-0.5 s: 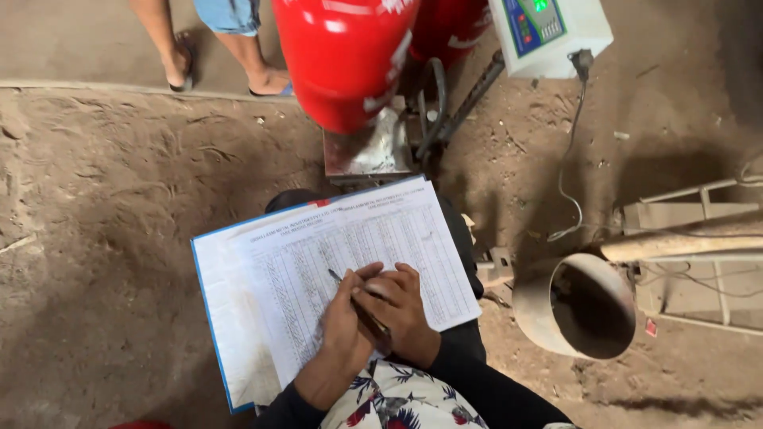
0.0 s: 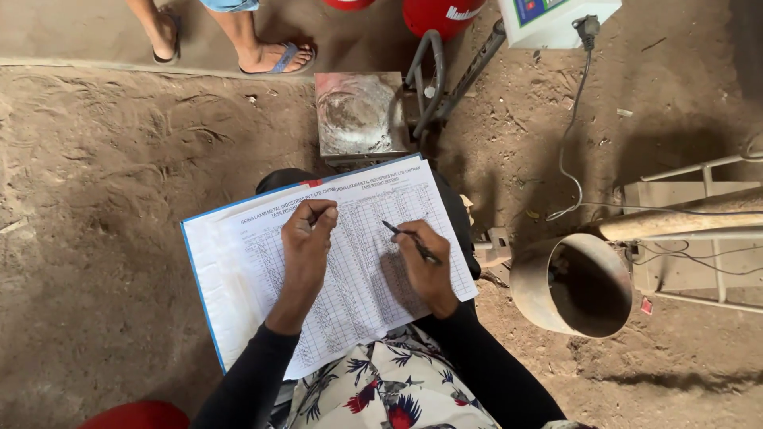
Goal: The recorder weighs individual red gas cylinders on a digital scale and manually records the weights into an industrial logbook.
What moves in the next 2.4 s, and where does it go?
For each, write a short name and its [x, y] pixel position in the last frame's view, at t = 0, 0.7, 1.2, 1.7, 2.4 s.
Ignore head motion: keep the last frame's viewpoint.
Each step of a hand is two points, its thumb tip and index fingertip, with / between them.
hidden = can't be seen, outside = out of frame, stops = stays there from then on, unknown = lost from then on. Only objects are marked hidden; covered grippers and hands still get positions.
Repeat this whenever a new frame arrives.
black pen: [411, 242] [407, 242] [407, 242] [409, 241] [345, 255]
left hand: [331, 211]/[338, 209] [343, 222]/[342, 217] [344, 222]/[341, 216] [346, 221]/[344, 217] [352, 228]/[365, 220]
right hand: [403, 234]/[398, 240] [395, 232]/[395, 241] [395, 232]/[395, 239] [398, 229]/[397, 240] [355, 260]/[360, 229]

